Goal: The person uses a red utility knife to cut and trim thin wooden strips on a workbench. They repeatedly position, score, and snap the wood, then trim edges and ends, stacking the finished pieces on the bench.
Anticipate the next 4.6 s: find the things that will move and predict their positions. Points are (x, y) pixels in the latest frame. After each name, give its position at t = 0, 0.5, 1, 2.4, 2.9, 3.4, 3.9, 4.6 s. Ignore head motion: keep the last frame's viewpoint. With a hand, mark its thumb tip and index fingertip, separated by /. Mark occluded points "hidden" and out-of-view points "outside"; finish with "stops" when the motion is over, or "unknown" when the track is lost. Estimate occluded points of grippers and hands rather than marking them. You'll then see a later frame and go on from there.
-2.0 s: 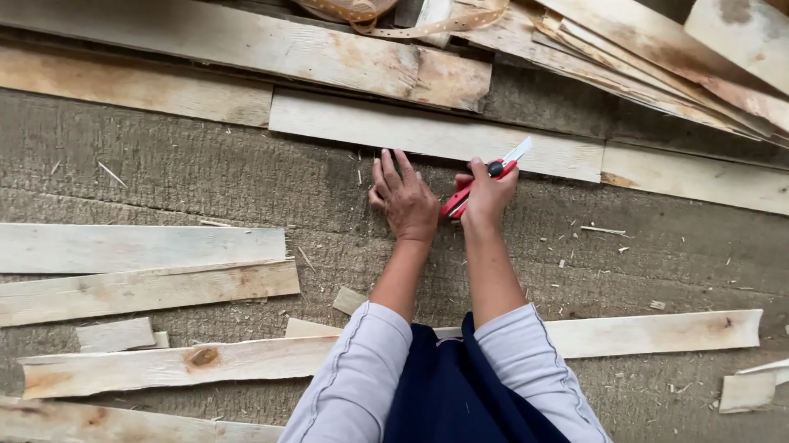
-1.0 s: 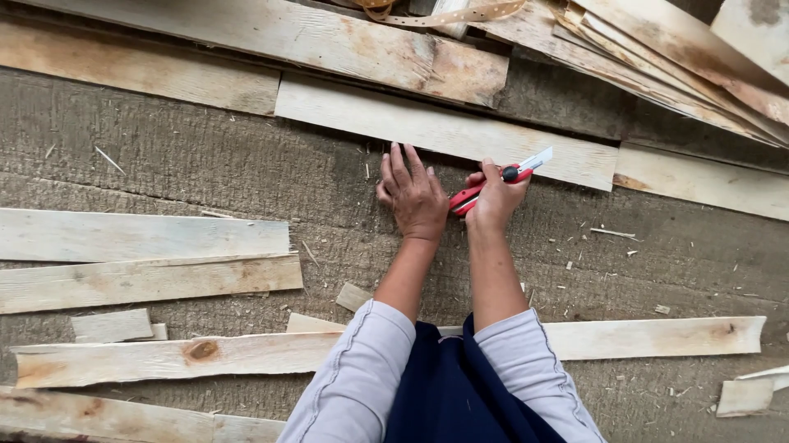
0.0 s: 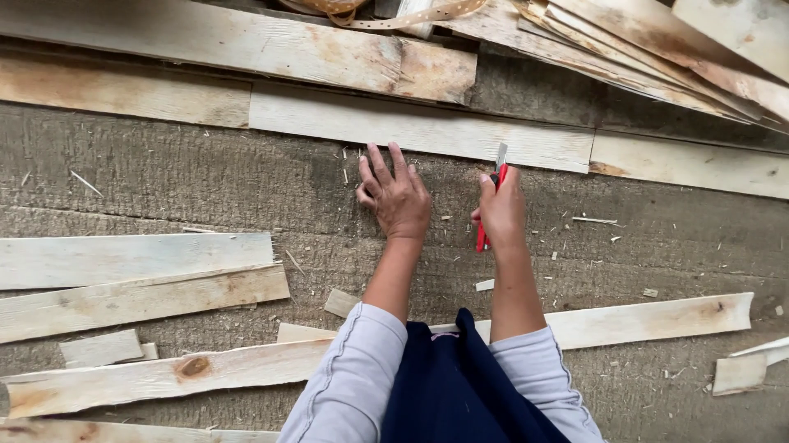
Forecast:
red utility knife: (494, 191) (498, 190) (525, 197) (490, 200) (453, 281) (445, 348) (470, 346) (420, 364)
long wooden strip with a dark knot: (392, 348) (392, 348) (392, 348) (392, 348) (392, 348) (398, 345) (420, 334) (376, 319)
left hand: (409, 167)/(392, 143) (409, 166)/(394, 142) (411, 168)/(396, 145) (413, 170)/(399, 147) (410, 252)/(420, 234) (384, 371)/(370, 336) (358, 358)/(367, 354) (343, 358)/(349, 351)
right hand: (487, 181)/(495, 182) (486, 182)/(495, 182) (501, 197)/(515, 188) (464, 208)/(478, 201) (448, 299)/(453, 285) (447, 364)/(444, 342) (470, 347)/(474, 342) (410, 367)/(417, 356)

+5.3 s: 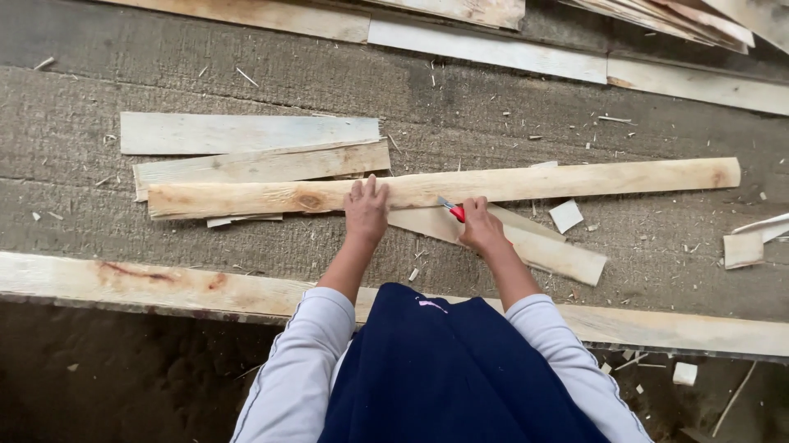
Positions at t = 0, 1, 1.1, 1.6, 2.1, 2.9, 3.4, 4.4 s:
red utility knife: (459, 213) (617, 128) (582, 136) (500, 244) (493, 236) (492, 228) (501, 228) (660, 310)
long wooden strip with a dark knot: (438, 188) (435, 162) stops
medium-length pale wooden strip: (483, 235) (559, 132) (534, 134) (464, 182) (469, 170) (466, 152) (476, 133) (652, 192)
left hand: (384, 212)/(386, 189) (510, 245)/(516, 219) (490, 221)/(497, 213) (452, 229)/(443, 214) (459, 293)/(458, 286) (453, 261)/(445, 247) (460, 231)/(459, 230) (603, 285)/(604, 273)
right hand: (459, 243)/(467, 214) (575, 127)/(592, 118) (543, 135)/(555, 133) (481, 248)/(483, 238) (477, 233)/(482, 228) (477, 228)/(482, 221) (483, 225)/(489, 216) (644, 295)/(650, 290)

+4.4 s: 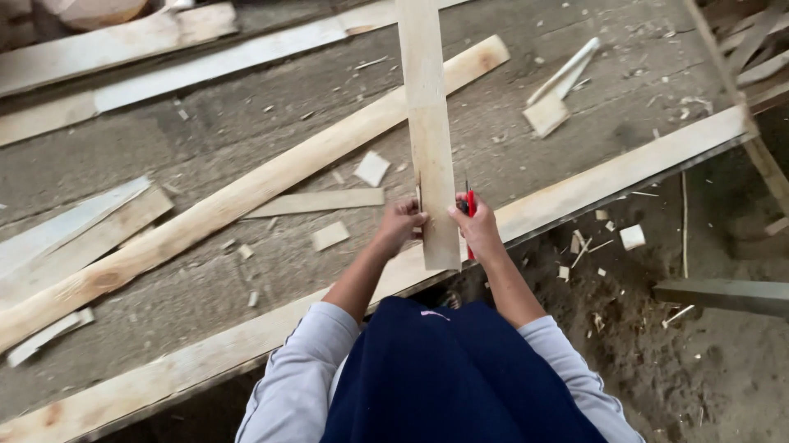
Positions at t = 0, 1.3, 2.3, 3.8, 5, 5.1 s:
red utility knife: (470, 214) (686, 123) (727, 77) (735, 81) stops
medium-length pale wooden strip: (427, 113) (665, 53) (690, 12) (682, 20) (694, 16) (690, 18)
left hand: (429, 216)/(429, 205) (637, 146)/(628, 146) (686, 104)/(678, 93) (693, 89)/(687, 76) (703, 61)/(688, 57) (698, 64)/(684, 61)
right hand: (448, 209)/(455, 201) (671, 133)/(691, 119) (720, 73)/(734, 67) (728, 89)/(724, 85) (737, 84)/(726, 71) (736, 85)/(724, 73)

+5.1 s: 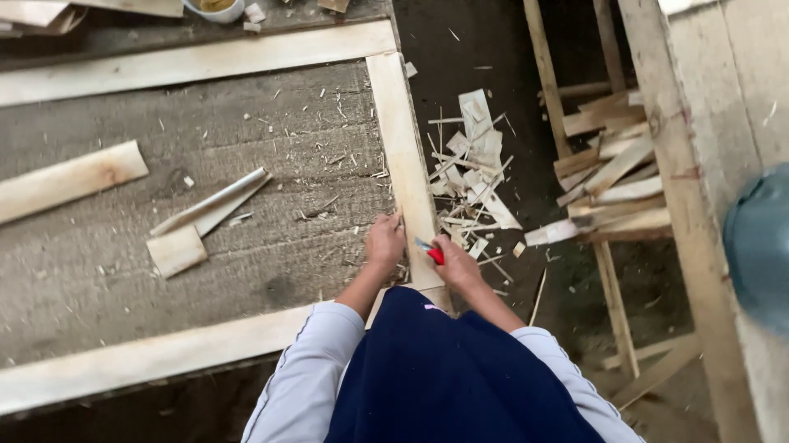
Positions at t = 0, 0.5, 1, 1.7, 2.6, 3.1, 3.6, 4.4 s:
red utility knife: (435, 255) (433, 250) (417, 230) (428, 265) (421, 276) (435, 284) stops
left hand: (403, 227)/(400, 215) (399, 222)/(399, 216) (400, 252)/(399, 250) (418, 295)/(414, 289) (423, 291)/(408, 288) (429, 286)/(416, 292) (437, 284)/(426, 291) (427, 280)/(420, 284)
right hand: (431, 265)/(430, 245) (434, 263)/(431, 248) (412, 241)/(412, 228) (429, 278)/(426, 264) (428, 289)/(426, 275) (444, 294)/(443, 279) stops

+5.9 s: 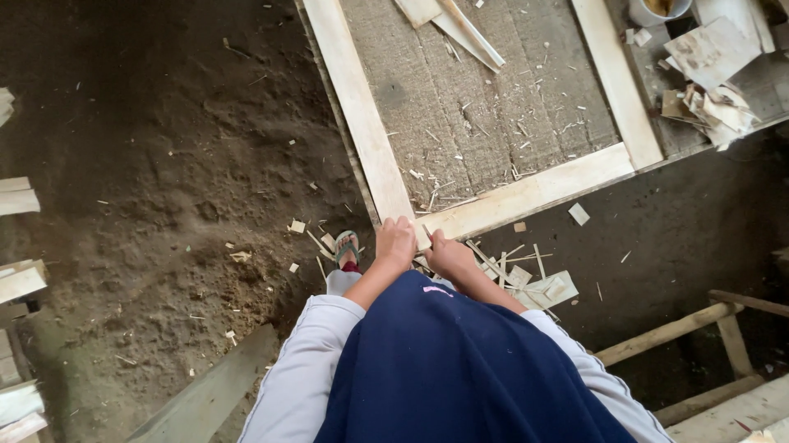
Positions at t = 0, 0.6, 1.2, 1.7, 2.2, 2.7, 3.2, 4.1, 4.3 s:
red utility knife: (429, 236) (424, 229) (428, 244) (431, 252) (422, 229) (424, 229) (427, 245) (422, 229) (421, 228)
right hand: (426, 248)/(437, 248) (423, 242)/(432, 239) (426, 253)/(438, 253) (432, 264)/(441, 262) (420, 243)/(431, 242) (422, 238)/(434, 237) (426, 254)/(439, 256) (418, 241)/(431, 242) (420, 240)/(432, 239)

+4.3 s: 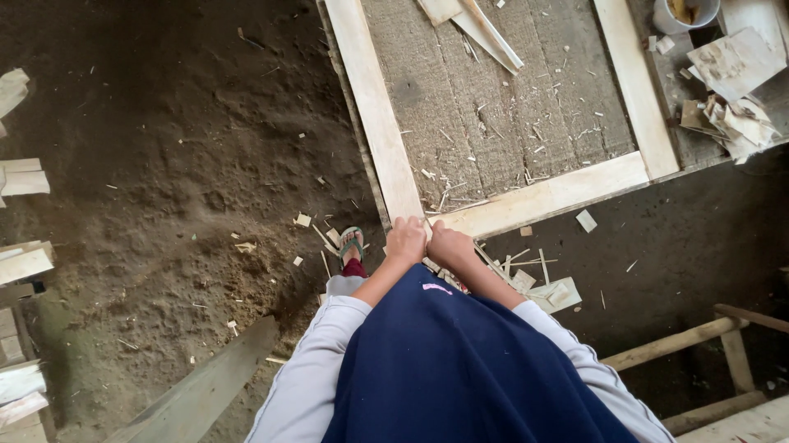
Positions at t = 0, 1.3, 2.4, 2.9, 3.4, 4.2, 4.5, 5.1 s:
red utility knife: (430, 226) (441, 236) (469, 187) (491, 188) (501, 182) (517, 167) (512, 168) (513, 160)
medium-length pale wooden strip: (539, 199) (537, 196) (535, 181) (559, 119) (561, 138) (582, 125) (567, 127) (577, 106)
left hand: (421, 231)/(418, 232) (420, 221)/(414, 209) (432, 198)/(434, 191) (453, 112)/(452, 118) (458, 112)/(461, 129) (462, 109)/(460, 133) (469, 99)/(465, 119) (464, 106)/(471, 117)
right hand: (428, 238)/(440, 238) (436, 248)/(447, 247) (460, 193)/(470, 187) (509, 155)/(503, 156) (509, 152)/(514, 164) (522, 140)/(524, 147) (523, 138)/(522, 149) (511, 135)/(514, 149)

